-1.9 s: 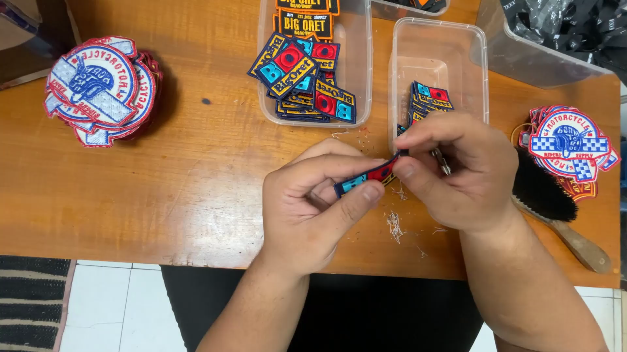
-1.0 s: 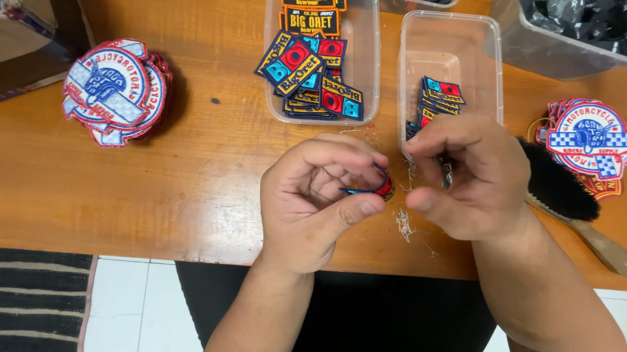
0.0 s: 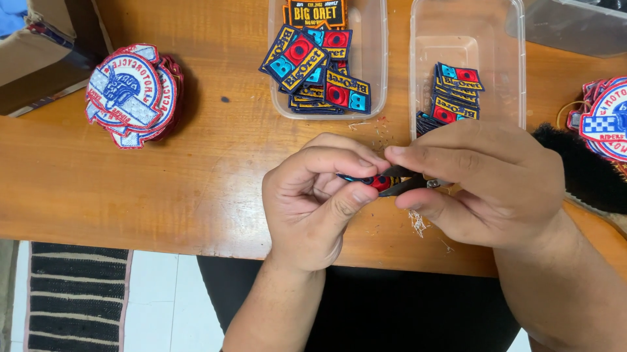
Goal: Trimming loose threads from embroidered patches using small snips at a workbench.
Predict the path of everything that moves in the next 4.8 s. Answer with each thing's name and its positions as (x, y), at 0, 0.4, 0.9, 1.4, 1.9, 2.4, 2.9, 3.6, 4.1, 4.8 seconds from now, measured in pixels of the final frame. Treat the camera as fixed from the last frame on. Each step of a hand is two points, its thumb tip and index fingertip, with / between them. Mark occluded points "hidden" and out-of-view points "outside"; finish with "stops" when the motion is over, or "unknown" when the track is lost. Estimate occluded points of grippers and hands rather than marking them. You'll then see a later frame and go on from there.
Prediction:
rectangular BigOret embroidered patch: (379, 182) (380, 185) (381, 186) (381, 188) (381, 186) (380, 186) (381, 186) (386, 189) (382, 194) (384, 200)
left hand: (371, 187)/(368, 169) (377, 192)/(367, 174) (378, 191)/(371, 176) (379, 192)/(371, 177) (382, 193)/(372, 177) (381, 192)/(371, 174) (380, 192)/(371, 174) (382, 194)/(373, 176) (377, 192)/(375, 172) (379, 198)/(382, 175)
right hand: (403, 197)/(401, 152) (402, 193)/(400, 153) (402, 195)/(401, 154) (404, 195)/(402, 159) (401, 190)/(402, 158) (400, 189)/(403, 156) (398, 187)/(408, 155) (404, 184)/(412, 155) (409, 184)/(415, 153) (406, 191)/(411, 159)

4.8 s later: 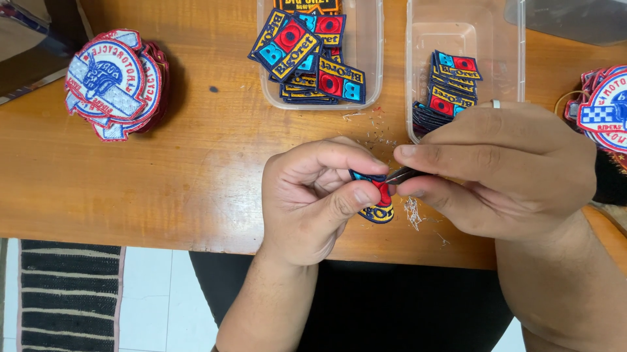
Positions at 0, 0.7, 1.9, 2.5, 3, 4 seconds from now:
rectangular BigOret embroidered patch: (379, 194) (379, 194) (375, 178) (366, 172) (363, 163) (378, 173)
small black metal thread snips: (409, 174) (407, 174) (460, 151) (476, 166) (472, 152) (458, 183)
left hand: (374, 191)/(377, 168) (374, 188)/(377, 168) (357, 178)/(377, 132) (362, 159)/(367, 118) (355, 159)/(363, 124) (371, 164)/(360, 150)
right hand: (402, 183)/(408, 150) (399, 180)/(405, 150) (429, 175)/(432, 120) (411, 145)/(408, 136) (410, 138)/(412, 125) (403, 158)/(405, 168)

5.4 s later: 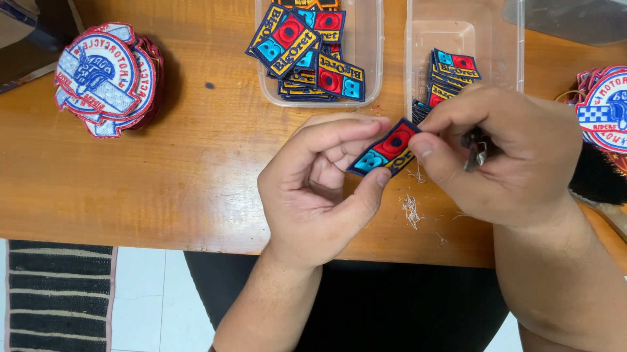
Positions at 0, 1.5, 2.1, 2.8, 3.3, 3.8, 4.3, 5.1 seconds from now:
small black metal thread snips: (477, 149) (483, 148) (470, 150) (477, 159) (467, 152) (463, 156) stops
left hand: (389, 172)/(369, 126) (345, 152)/(340, 135) (349, 163)/(345, 140) (345, 148)/(349, 134) (359, 153)/(351, 132) stops
right hand: (416, 130)/(429, 133) (436, 118)/(437, 111) (425, 121)/(426, 117) (430, 128)/(429, 126) (421, 127)/(421, 120) (418, 130)/(417, 123) (417, 130)/(418, 123) (411, 140)/(418, 125)

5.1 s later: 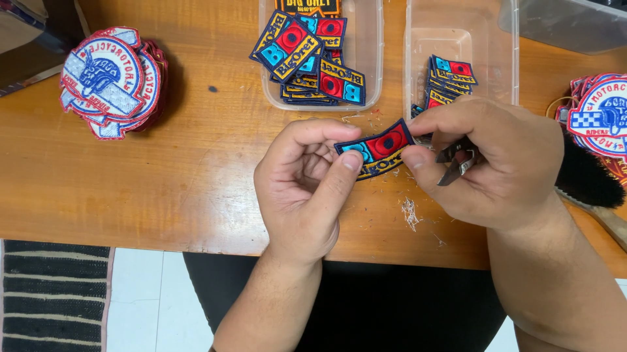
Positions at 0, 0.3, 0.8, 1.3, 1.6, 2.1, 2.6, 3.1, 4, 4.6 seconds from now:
rectangular BigOret embroidered patch: (376, 152) (378, 151) (390, 150) (391, 148) (394, 147) (395, 145) (397, 148) (394, 151) (389, 161) (390, 154)
small black metal thread snips: (459, 159) (457, 159) (458, 154) (457, 151) (459, 151) (463, 152) (464, 154) (455, 169) (457, 170) (444, 157)
left hand: (354, 153)/(350, 134) (356, 153)/(351, 134) (385, 166)/(377, 143) (385, 160)/(378, 137) (386, 162)/(379, 135) (383, 161)/(375, 133) (384, 163)/(377, 144) (375, 159)/(371, 140) (374, 157)/(379, 146) (373, 152)/(380, 149)
right hand: (409, 142)/(416, 127) (395, 146)/(414, 130) (408, 138)/(436, 142) (408, 135)/(437, 138) (403, 134)/(434, 132) (411, 132)/(435, 135) (411, 135)/(435, 137) (408, 148)/(415, 134) (407, 152)/(405, 146) (401, 153)/(400, 143)

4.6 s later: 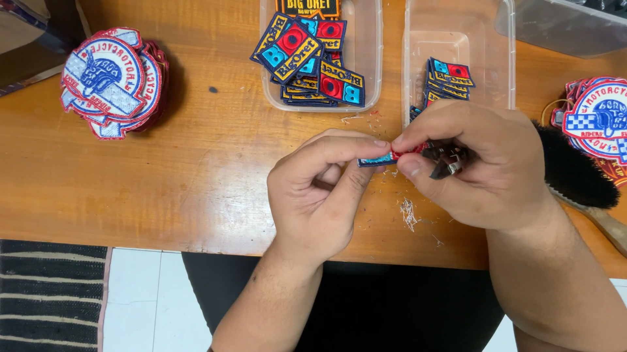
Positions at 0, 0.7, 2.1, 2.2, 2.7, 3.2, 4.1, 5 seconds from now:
small black metal thread snips: (446, 159) (444, 152) (445, 165) (447, 166) (462, 160) (456, 154) stops
left hand: (375, 155)/(382, 151) (378, 153)/(376, 134) (381, 154)/(378, 148) (383, 153)/(378, 144) (381, 157)/(378, 146) (382, 159)/(378, 142) (379, 151)/(374, 135) (392, 159)/(389, 151)
right hand: (403, 155)/(401, 146) (396, 151)/(394, 132) (393, 149)/(397, 146) (395, 148)/(399, 143) (411, 141)/(413, 131) (407, 136)/(410, 130) (413, 135)/(416, 126) (419, 126)/(418, 117)

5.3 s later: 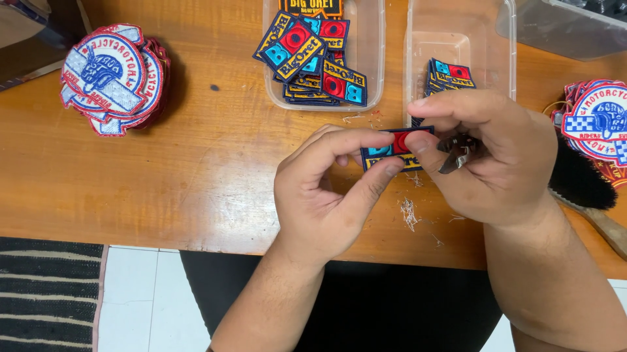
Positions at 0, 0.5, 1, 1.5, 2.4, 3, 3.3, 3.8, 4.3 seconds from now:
rectangular BigOret embroidered patch: (398, 150) (398, 149) (401, 151) (402, 150) (403, 151) (399, 145) (398, 146) (377, 137) (373, 125)
left hand: (396, 161)/(386, 140) (403, 164)/(389, 136) (406, 163)/(397, 134) (408, 163)/(400, 135) (403, 164)/(404, 134) (387, 158)/(393, 139) (385, 161)/(391, 141) (368, 146)/(368, 122) (372, 147)/(374, 123)
right hand: (413, 131)/(421, 108) (414, 132)/(423, 109) (416, 140)/(422, 115) (412, 140)/(421, 114) (413, 133)/(419, 103) (417, 119)/(420, 97) (412, 124)/(410, 101) (389, 139)/(403, 124) (393, 135)/(408, 131)

